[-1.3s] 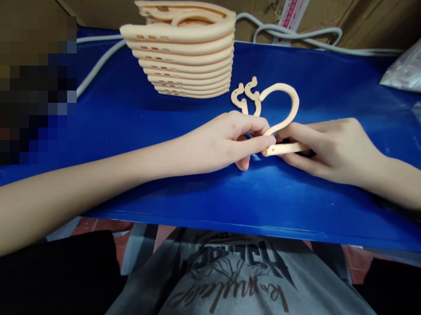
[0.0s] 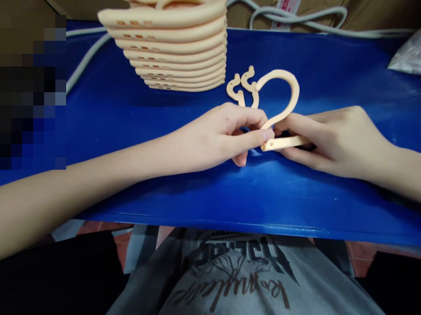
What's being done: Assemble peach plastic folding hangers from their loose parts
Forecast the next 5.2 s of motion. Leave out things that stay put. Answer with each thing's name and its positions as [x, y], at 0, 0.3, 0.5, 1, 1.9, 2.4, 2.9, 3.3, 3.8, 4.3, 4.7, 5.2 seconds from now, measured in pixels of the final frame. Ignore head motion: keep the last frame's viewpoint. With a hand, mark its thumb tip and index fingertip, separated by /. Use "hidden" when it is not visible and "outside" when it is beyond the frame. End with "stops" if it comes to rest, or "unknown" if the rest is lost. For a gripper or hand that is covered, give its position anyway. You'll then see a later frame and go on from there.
left hand: [277, 135]/[259, 154] [289, 140]/[263, 154] [280, 135]/[260, 154] [278, 135]/[259, 153] [283, 137]/[265, 154] [284, 137]/[262, 154] [286, 137]/[259, 154] [285, 139]/[261, 153] [283, 137]/[262, 153] stops

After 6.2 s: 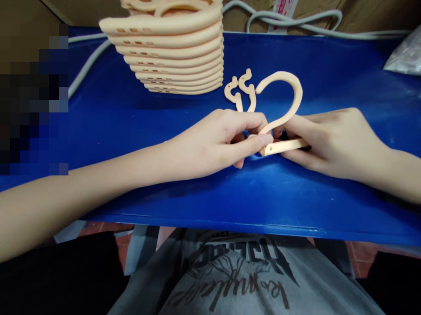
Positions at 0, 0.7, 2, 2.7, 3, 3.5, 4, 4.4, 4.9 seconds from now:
peach hanger half with large hook: [270, 127] [275, 134] stops
left hand: [277, 140]/[261, 154] [277, 147]/[267, 161] [279, 146]/[263, 161] [277, 147]/[260, 162] stops

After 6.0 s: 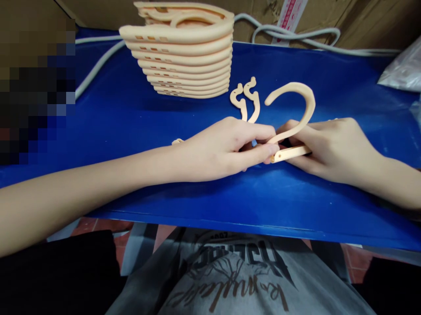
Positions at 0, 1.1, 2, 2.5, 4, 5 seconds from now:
peach hanger half with large hook: [277, 138] [278, 141] [278, 140] [265, 121] [260, 122] [262, 127]
straight peach hanger arm: [298, 151] [298, 153] [299, 152] [298, 144] [284, 143] [286, 147]
left hand: [283, 149]/[265, 165] [280, 151]/[260, 165] [280, 149]/[264, 164] [278, 134]/[274, 140] [270, 132]/[282, 135] [277, 143]/[280, 148]
right hand: [279, 149]/[277, 142] [281, 149]/[282, 147] [282, 149]/[276, 145] [279, 149]/[276, 135] [278, 147]/[289, 145] [290, 142]/[281, 127]

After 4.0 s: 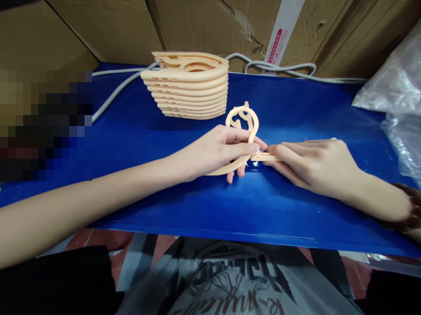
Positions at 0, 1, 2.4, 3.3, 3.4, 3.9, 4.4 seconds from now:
peach hanger half with large hook: [251, 140] [252, 146] [253, 147] [243, 150] [244, 152] [250, 145] [253, 148]
left hand: [260, 149]/[271, 151] [265, 158]/[268, 163] [268, 158]/[274, 159] [256, 140]/[266, 145] [257, 142]/[269, 148] [257, 150]/[267, 154] [262, 156]/[271, 161]
right hand: [268, 161]/[278, 158] [277, 156]/[268, 144] [277, 155]/[264, 140] [274, 152]/[267, 138] [273, 154]/[267, 141] [272, 156]/[269, 147] [273, 156]/[273, 148]

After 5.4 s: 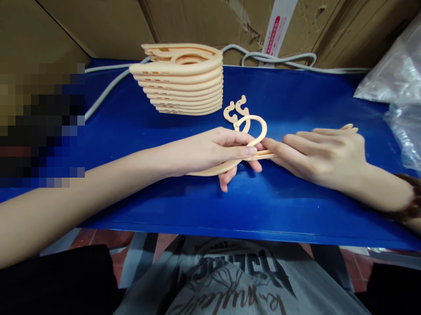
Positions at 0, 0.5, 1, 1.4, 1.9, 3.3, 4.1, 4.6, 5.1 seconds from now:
left hand: [259, 152]/[266, 161] [264, 152]/[264, 161] [263, 155]/[262, 167] [264, 152]/[266, 162] [260, 154]/[262, 163] [267, 155]/[263, 167] [269, 156]/[262, 171] stops
right hand: [272, 150]/[265, 141] [270, 151]/[264, 143] [268, 154]/[264, 145] [270, 151]/[264, 145] [268, 153]/[263, 143] [266, 158]/[260, 151] stops

